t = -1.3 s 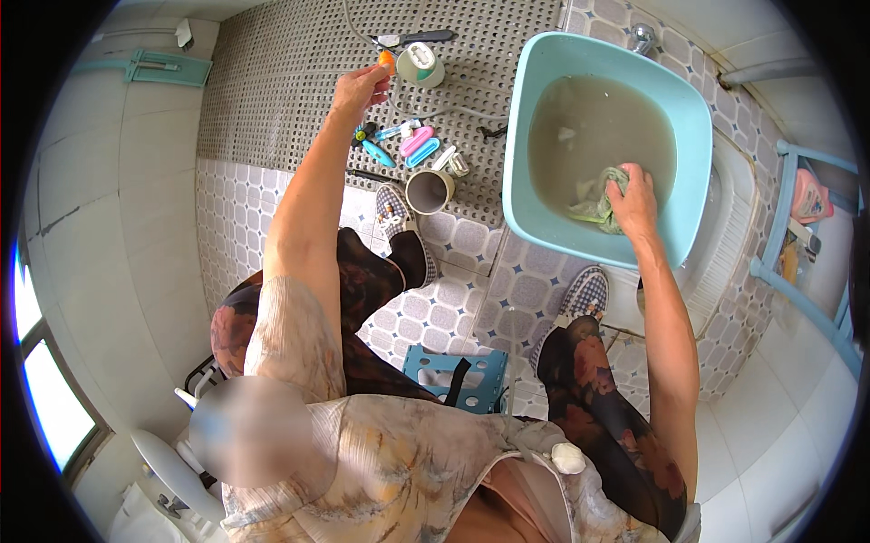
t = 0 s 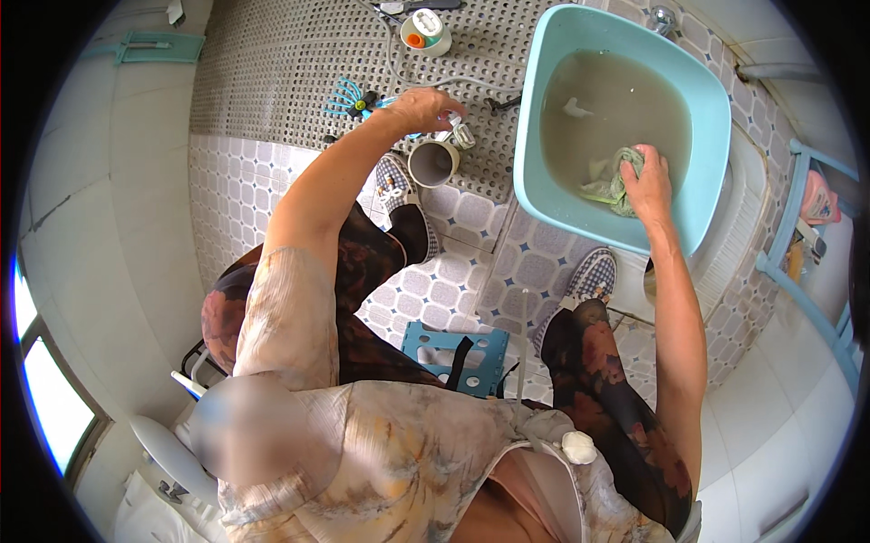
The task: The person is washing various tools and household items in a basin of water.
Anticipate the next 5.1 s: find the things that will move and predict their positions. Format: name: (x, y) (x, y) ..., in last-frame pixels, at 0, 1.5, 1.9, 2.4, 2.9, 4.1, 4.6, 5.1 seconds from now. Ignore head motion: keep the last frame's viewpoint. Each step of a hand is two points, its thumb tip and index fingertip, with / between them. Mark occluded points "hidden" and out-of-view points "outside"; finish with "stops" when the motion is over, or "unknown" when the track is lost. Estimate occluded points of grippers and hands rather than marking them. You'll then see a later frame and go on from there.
green cloth: hidden (609, 181) (606, 175) (605, 174) (619, 158) (599, 184) (605, 187) (619, 180)
pale green razor head: (462, 134) (507, 53) (566, 80) (582, 97) (589, 113) (578, 137) (579, 129) (608, 129)
left hand: (451, 128)/(462, 113) (486, 53)/(505, 60) (553, 95)/(560, 69) (566, 108)/(581, 82) (578, 124)/(590, 104) (571, 142)/(574, 124) (569, 136)/(572, 116) (597, 142)/(600, 117)

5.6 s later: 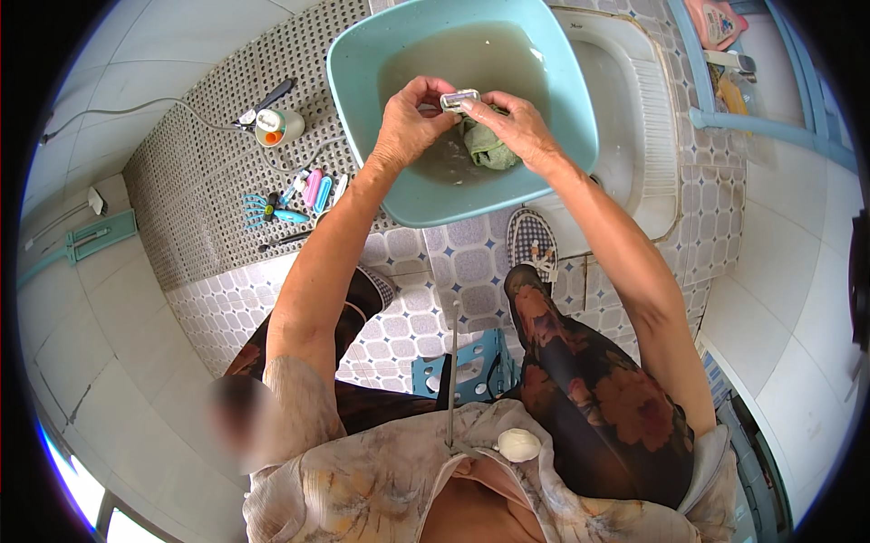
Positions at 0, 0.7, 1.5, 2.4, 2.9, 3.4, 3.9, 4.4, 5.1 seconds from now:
green cloth: (488, 144) (488, 145) (486, 146) (459, 108) (455, 113) (496, 137) (494, 133) (497, 144) (500, 138)
pale green razor head: (459, 99) (463, 103) (460, 97) (442, 108) (442, 105) (442, 103) (433, 87) (445, 90) (417, 107)
left hand: (457, 115)/(449, 93) (461, 115)/(458, 95) (454, 105)/(452, 88) (451, 117)/(447, 96) (450, 124)/(445, 104) (439, 108)/(434, 94) (417, 86)/(424, 96) (428, 86)/(432, 101) (415, 108)/(410, 98)
right hand: (466, 112)/(474, 110) (470, 115)/(472, 107) (471, 117)/(474, 115) (458, 111)/(460, 96) (457, 116)/(458, 101) (493, 113)/(494, 99) (495, 121)/(496, 101) stops

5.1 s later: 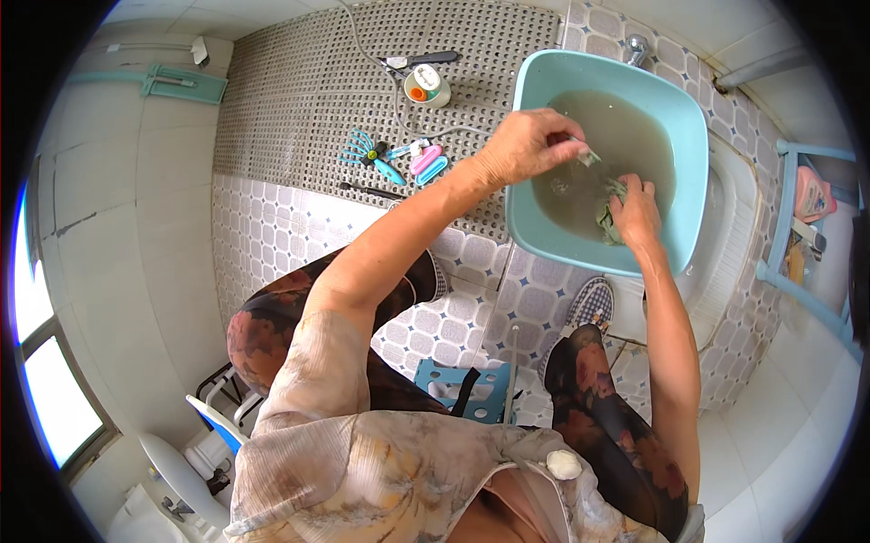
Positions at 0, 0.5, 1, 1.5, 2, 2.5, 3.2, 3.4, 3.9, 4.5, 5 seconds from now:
pale green razor head: (586, 155) (404, 78) (416, 87) (427, 95) stops
pink and blue folding combs: (428, 164) (428, 164) (428, 164) (428, 164) (435, 161) (425, 151) (426, 148) (430, 138) (428, 206) (448, 208) (448, 208)
left hand: (582, 153)/(579, 142) (401, 80)/(394, 79) (417, 97)/(412, 84) (418, 154)/(416, 144) (432, 178)/(420, 157) (417, 164)/(411, 160) (421, 145)/(427, 155) (427, 137)/(427, 146) (430, 204)/(408, 213) (443, 166)/(418, 171) (455, 183)/(445, 171)

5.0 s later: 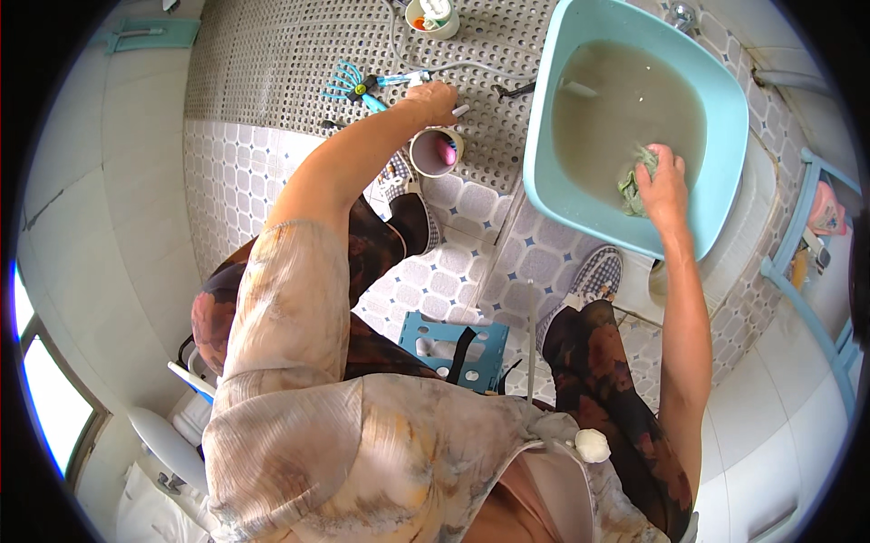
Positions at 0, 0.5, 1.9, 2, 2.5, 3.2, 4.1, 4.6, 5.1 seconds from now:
slim white tool: (457, 111) (396, 55) hidden hidden hidden hidden hidden hidden hidden
small white cap: (415, 83) (415, 83) (419, 87) (408, 89) (434, 146) (438, 147) hidden hidden hidden
blue and white sachet: (404, 79) (404, 79) (404, 79) (404, 79) (404, 79) (418, 78) (356, 173) (344, 176) (344, 176)
left hand: (454, 122)/(443, 108) (406, 70)/(401, 72) (413, 89)/(415, 84) (406, 88)/(413, 83) (422, 152)/(430, 141) (403, 91)/(400, 75) (334, 185)/(329, 179) (344, 90)/(335, 102) (363, 84)/(355, 97)

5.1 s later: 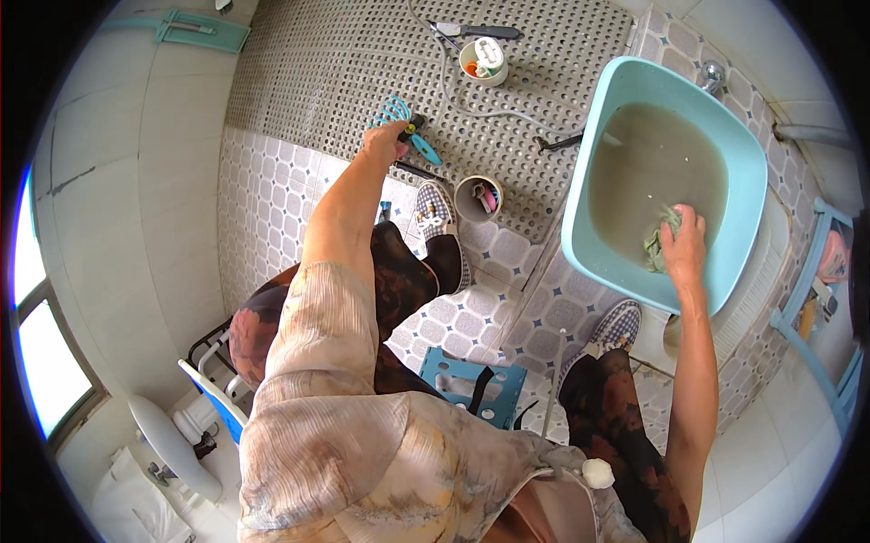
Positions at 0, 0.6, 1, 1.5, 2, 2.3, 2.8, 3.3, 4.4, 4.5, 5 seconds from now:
black and lime razor handle: (411, 128) (408, 118) (424, 110) (474, 185) (482, 196) stops
blue claw scalp massager: (411, 134) (411, 134) (411, 134) (411, 134) (411, 134) (411, 134) (411, 134) (435, 112) (461, 208) (456, 196) (473, 226)
left hand: (408, 121)/(399, 134) (404, 109)/(400, 119) (406, 100)/(408, 107) (480, 171)/(472, 170) (482, 205)/(479, 192) (415, 140)/(409, 150) (424, 136)/(411, 143) (431, 114)/(434, 112) (459, 220)/(467, 205) (458, 210)/(462, 196) (455, 228)/(472, 205)

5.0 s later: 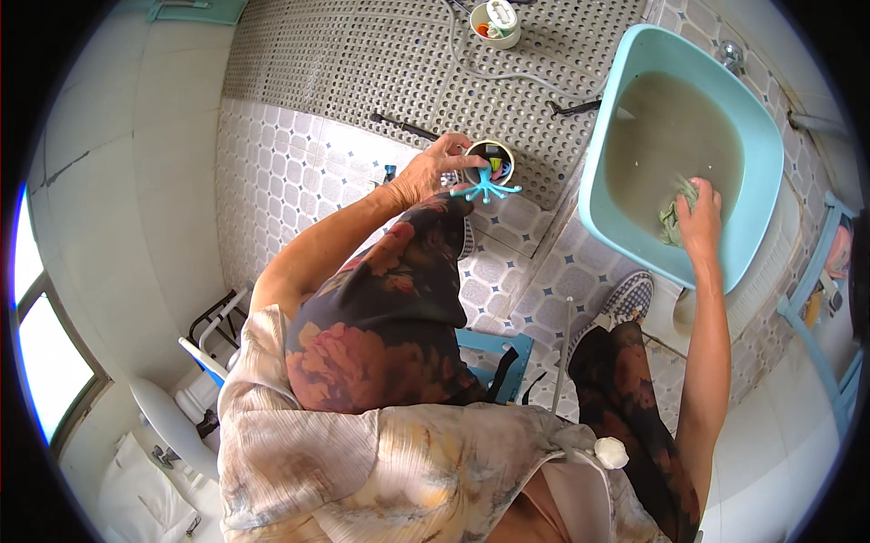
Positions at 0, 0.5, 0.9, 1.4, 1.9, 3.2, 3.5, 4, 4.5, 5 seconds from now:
blue claw scalp massager: (485, 186) (427, 152) (467, 159) (491, 176) stops
beige plastic cup: (489, 163) (475, 141) (490, 144) (492, 154) stops
black-handled razor: (575, 109) (575, 109) (575, 109) (575, 109) (581, 107) (528, 123) (480, 137) (476, 145) (486, 146) (489, 146)
left hand: (463, 191)/(481, 167) (436, 147)/(445, 127) (469, 164)/(485, 132) (478, 130)/(494, 117) (552, 123)/(557, 106) (480, 122)/(491, 123) (442, 131)/(447, 135) (445, 143)/(449, 142) (482, 158)/(470, 150) (423, 114)/(427, 112)

